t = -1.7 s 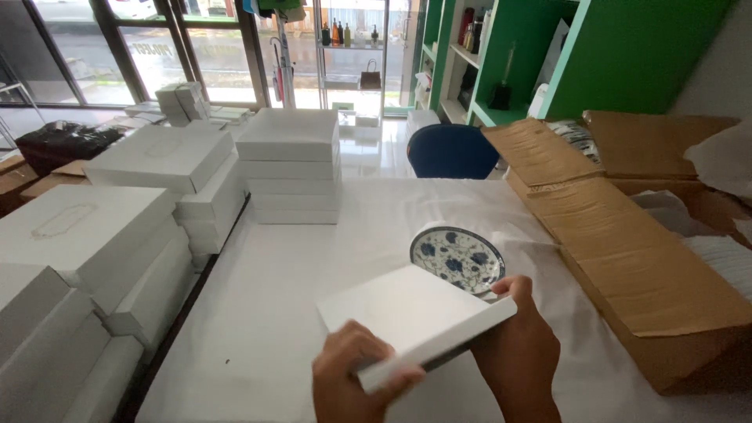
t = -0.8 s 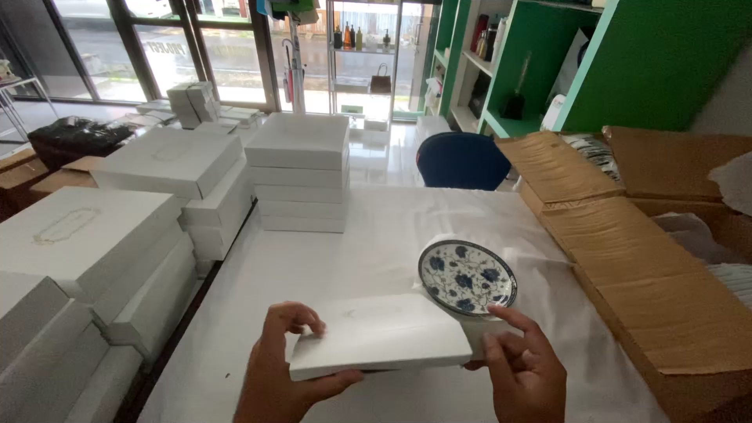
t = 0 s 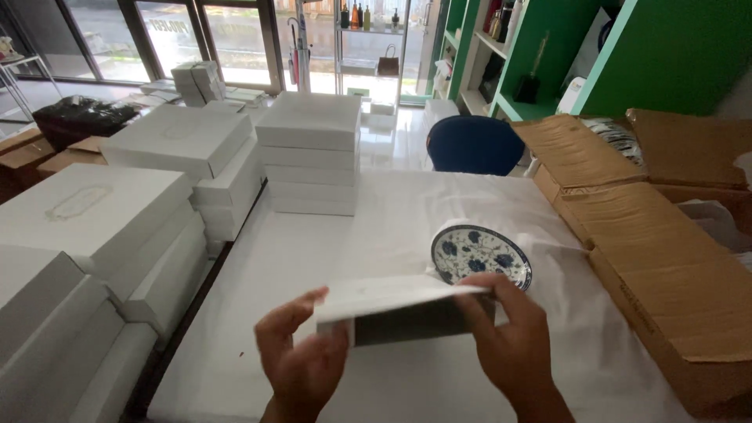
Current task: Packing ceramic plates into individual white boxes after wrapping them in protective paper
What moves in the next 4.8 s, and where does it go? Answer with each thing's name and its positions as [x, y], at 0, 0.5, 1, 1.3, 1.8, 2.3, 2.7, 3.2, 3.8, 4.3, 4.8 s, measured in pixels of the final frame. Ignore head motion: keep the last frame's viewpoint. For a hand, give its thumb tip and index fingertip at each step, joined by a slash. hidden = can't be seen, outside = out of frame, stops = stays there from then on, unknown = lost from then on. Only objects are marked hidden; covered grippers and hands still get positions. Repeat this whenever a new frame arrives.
white box with gold emblem: [405, 308] [402, 287] [391, 313] [361, 259] [390, 273] [392, 268] [407, 279] [425, 296] [436, 299] [425, 316] [435, 319]
blue floral plate with paper lining: [481, 256] [481, 256] [481, 256] [481, 256] [490, 270] [523, 332] [506, 331] [522, 334] [546, 331] hidden hidden
left hand: [338, 313]/[331, 315] [355, 315]/[341, 303] [305, 359]/[347, 329] [325, 338]/[338, 317] [379, 354]/[392, 292] [405, 358]/[417, 339] [428, 383]/[422, 382] [452, 397]/[464, 377] [384, 330]/[344, 284] [365, 312]/[341, 285] [379, 318]/[356, 287]
right hand: [463, 296]/[460, 292] [466, 281]/[460, 282] [487, 281]/[463, 268] [531, 255]/[537, 277] [530, 284]/[522, 276] [579, 363]/[572, 339] [549, 360]/[547, 351] [522, 352]/[526, 335] [522, 341]/[521, 296] [505, 334]/[484, 295] [511, 323]/[498, 292]

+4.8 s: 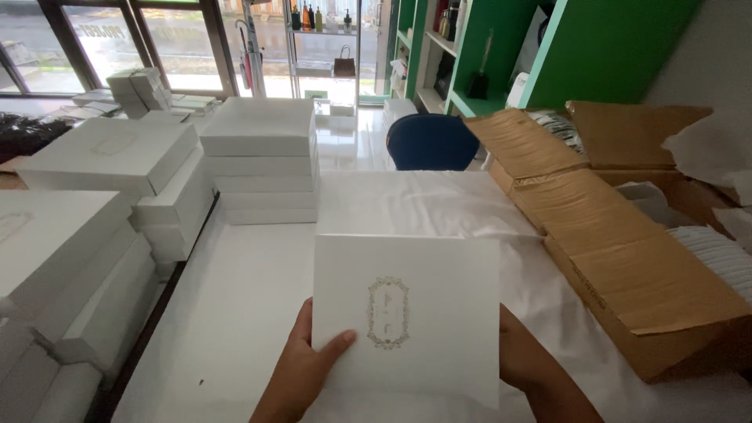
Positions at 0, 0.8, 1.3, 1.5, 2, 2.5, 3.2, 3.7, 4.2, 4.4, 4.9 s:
white box with gold emblem: [405, 320] [423, 318] [377, 281] [380, 273] [380, 277] [379, 283] stops
blue floral plate with paper lining: hidden hidden [375, 257] [376, 252] [370, 263] [373, 266] [375, 277] [379, 283] [372, 286] hidden hidden
left hand: [348, 326]/[323, 296] [313, 315]/[364, 307] [326, 291]/[304, 229] [343, 263]/[295, 213] [327, 296]/[294, 251] [324, 287]/[324, 281] [302, 281]/[316, 273] [328, 303]/[315, 281] [340, 313]/[324, 280] [344, 316]/[333, 279] [343, 298]/[346, 282]
right hand: [479, 315]/[465, 286] [423, 301]/[441, 274] [385, 299]/[418, 273] [386, 295]/[415, 266] [450, 274]/[432, 259] [456, 247]/[476, 246] [455, 280]/[441, 269] [463, 284]/[447, 278] [439, 295]/[445, 276] [422, 300]/[438, 274] [423, 303]/[435, 279]

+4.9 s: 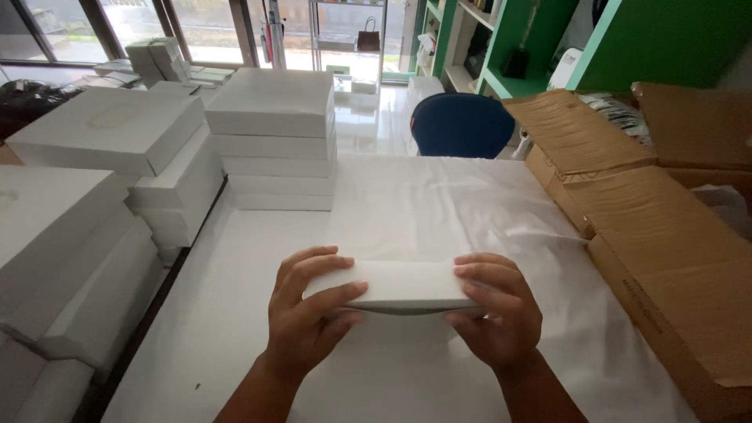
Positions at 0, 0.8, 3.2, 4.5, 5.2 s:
white box with gold emblem: [399, 296] [405, 293] [384, 362] [276, 78] [274, 80]
left hand: [356, 306]/[360, 286] [355, 304]/[361, 283] [314, 407]/[311, 364] [277, 251]/[288, 269] [286, 259]/[289, 273]
right hand: [452, 318]/[468, 289] [500, 309]/[484, 293] [451, 413]/[452, 351] [303, 70]/[320, 77] [307, 79]/[325, 90]

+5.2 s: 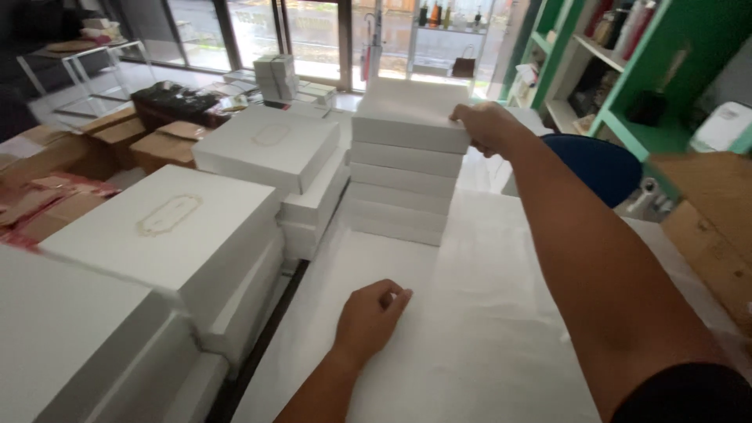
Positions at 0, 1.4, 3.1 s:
white box with gold emblem: hidden [372, 214] [405, 317]
left hand: [407, 292]/[406, 305] [299, 267]/[326, 255] [397, 293]/[404, 262]
right hand: [454, 117]/[470, 130] [493, 226]/[470, 212] outside

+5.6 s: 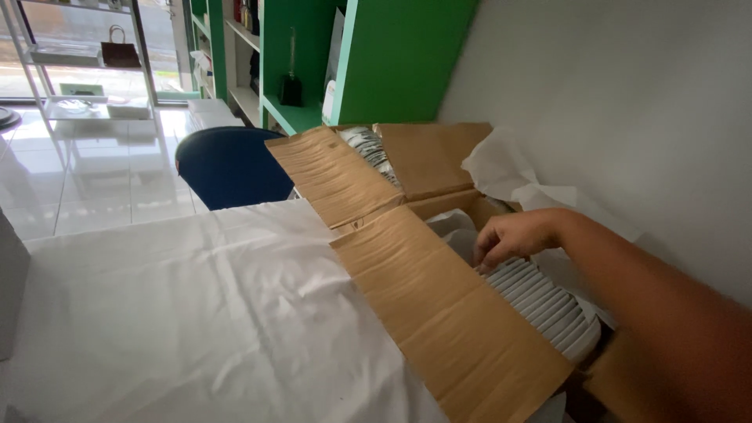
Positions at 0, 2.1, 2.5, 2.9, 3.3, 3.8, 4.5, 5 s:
blue floral plate: hidden [554, 158] [497, 104] [147, 266] hidden hidden hidden outside
right hand: [481, 268]/[478, 275] [574, 134]/[563, 115] [510, 111]/[537, 76] [220, 331]/[222, 250] outside outside outside/[285, 407] [256, 396]/[272, 395]

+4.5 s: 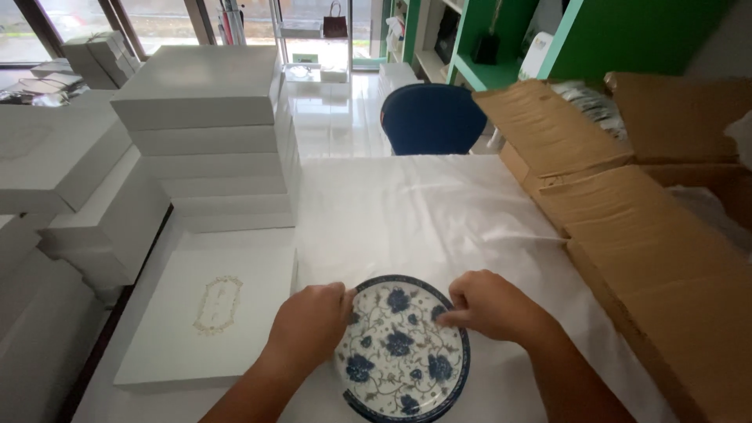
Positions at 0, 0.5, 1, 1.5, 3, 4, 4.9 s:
blue floral plate: [401, 347] [406, 339] [457, 218] [451, 234] [439, 238] stops
translucent white protective paper: hidden hidden [391, 340] [388, 335] [415, 276] [411, 349] [404, 347]
left hand: [352, 293]/[338, 319] [347, 291]/[334, 311] [341, 283]/[329, 308] [344, 276]/[344, 290] [362, 304]/[378, 304] [385, 395]/[341, 353] outside/[329, 364]
right hand: [438, 325]/[470, 315] [445, 300]/[458, 304] [505, 239]/[502, 242] [496, 246]/[491, 259] [481, 283]/[476, 277] [438, 293]/[477, 307] [463, 374]/[497, 374]

